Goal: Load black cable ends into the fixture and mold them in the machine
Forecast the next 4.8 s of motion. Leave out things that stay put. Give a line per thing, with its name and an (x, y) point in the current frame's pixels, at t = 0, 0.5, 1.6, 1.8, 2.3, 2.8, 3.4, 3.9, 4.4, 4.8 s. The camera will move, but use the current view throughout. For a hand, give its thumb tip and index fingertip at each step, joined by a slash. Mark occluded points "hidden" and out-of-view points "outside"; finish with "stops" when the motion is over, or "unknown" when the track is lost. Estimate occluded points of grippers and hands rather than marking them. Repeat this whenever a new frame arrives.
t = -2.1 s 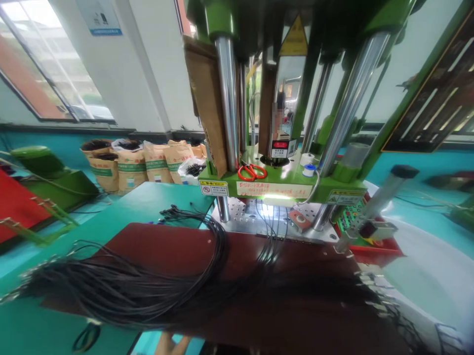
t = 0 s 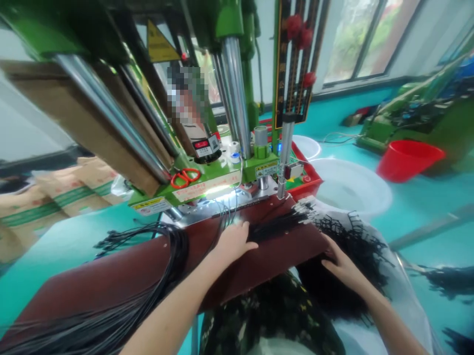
bunch of black cables with metal plugs: hidden (253, 214) (315, 218) (319, 216) (330, 222) (314, 235) (298, 247) (319, 257) (306, 262) (285, 259)
left hand: (256, 244)/(249, 226) (247, 226)/(244, 228) (308, 211)/(307, 216) (312, 208)/(312, 211) (345, 218)/(341, 228) (273, 228)/(268, 223) (276, 222)/(277, 224) (313, 263)/(317, 269) (310, 244)/(318, 257) (282, 231)/(289, 241)
right hand: (322, 259)/(320, 233) (333, 249)/(330, 228) (328, 200)/(317, 191) (331, 200)/(318, 192) (345, 209)/(326, 195) unknown

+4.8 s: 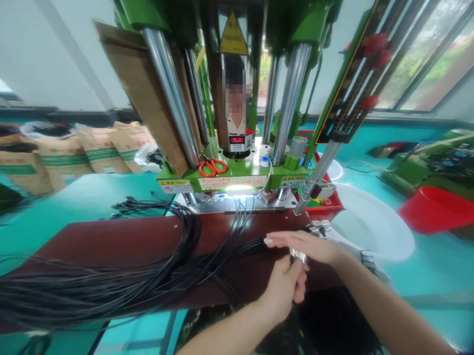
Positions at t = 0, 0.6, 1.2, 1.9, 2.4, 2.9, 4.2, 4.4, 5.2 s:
bunch of black cables with metal plugs: (295, 283) (260, 270) (280, 287) (277, 287) (275, 288) (273, 285) (273, 287) (273, 286) (272, 290)
slotted metal fixture bar: (268, 210) (264, 221) (288, 231) (290, 233) (286, 234) (285, 236) (280, 238) (279, 239) (279, 242)
left hand: (300, 253)/(302, 264) (268, 244)/(266, 251) (296, 254)/(288, 260) (281, 242)/(279, 247) (290, 249)/(284, 256) (276, 238)/(276, 245) (274, 239)/(269, 247) (275, 241)/(270, 248) (268, 236)/(264, 253)
right hand: (282, 236)/(267, 229) (279, 228)/(277, 229) (301, 243)/(291, 235) (300, 246)/(294, 232) (297, 247)/(291, 234) (294, 247)/(290, 234) (292, 251)/(285, 239) stops

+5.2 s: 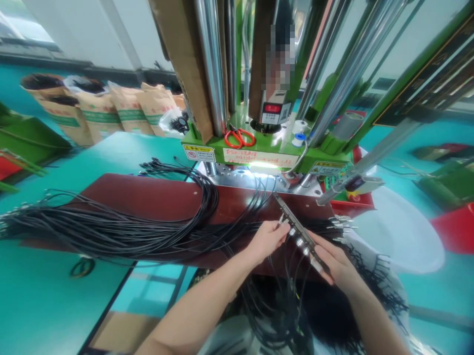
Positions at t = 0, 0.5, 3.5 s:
bunch of black cables with metal plugs: (285, 273) (284, 271) (262, 225)
bunch of black cables with molded ends: (253, 209) (253, 209) (261, 191)
slotted metal fixture bar: (300, 231) (296, 232) (263, 207)
left hand: (291, 223)/(283, 238) (289, 225)/(282, 240) (268, 177)/(272, 175)
right hand: (314, 244)/(304, 231) (310, 245)/(301, 231) (280, 196)/(274, 198)

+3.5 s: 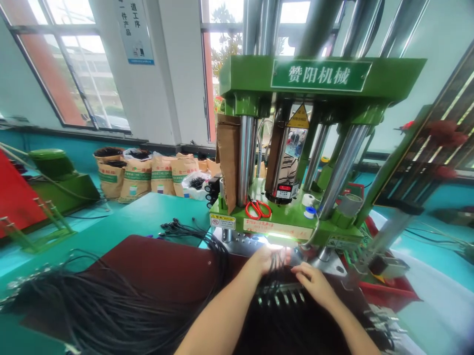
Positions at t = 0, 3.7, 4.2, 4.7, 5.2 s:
bunch of black cables with molded ends: (276, 264) (290, 284) (260, 313) (183, 239) (207, 251)
slotted metal fixture bar: hidden (289, 242) (281, 245) (279, 251) (278, 257)
left hand: (283, 247)/(286, 247) (293, 247)/(298, 249) (257, 316)/(261, 338) (164, 213)/(171, 214) unknown
right hand: (297, 273)/(291, 274) (302, 217)/(298, 221) (306, 237)/(307, 239) unknown

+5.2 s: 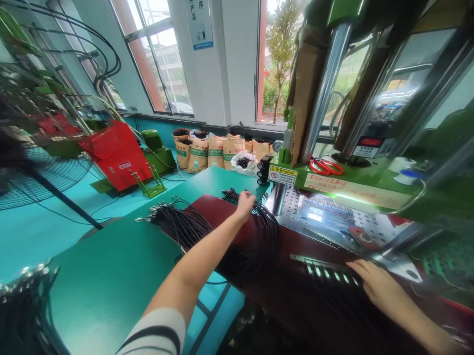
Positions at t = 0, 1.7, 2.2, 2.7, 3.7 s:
bunch of black cables with metal plugs: (330, 294) (338, 244) stops

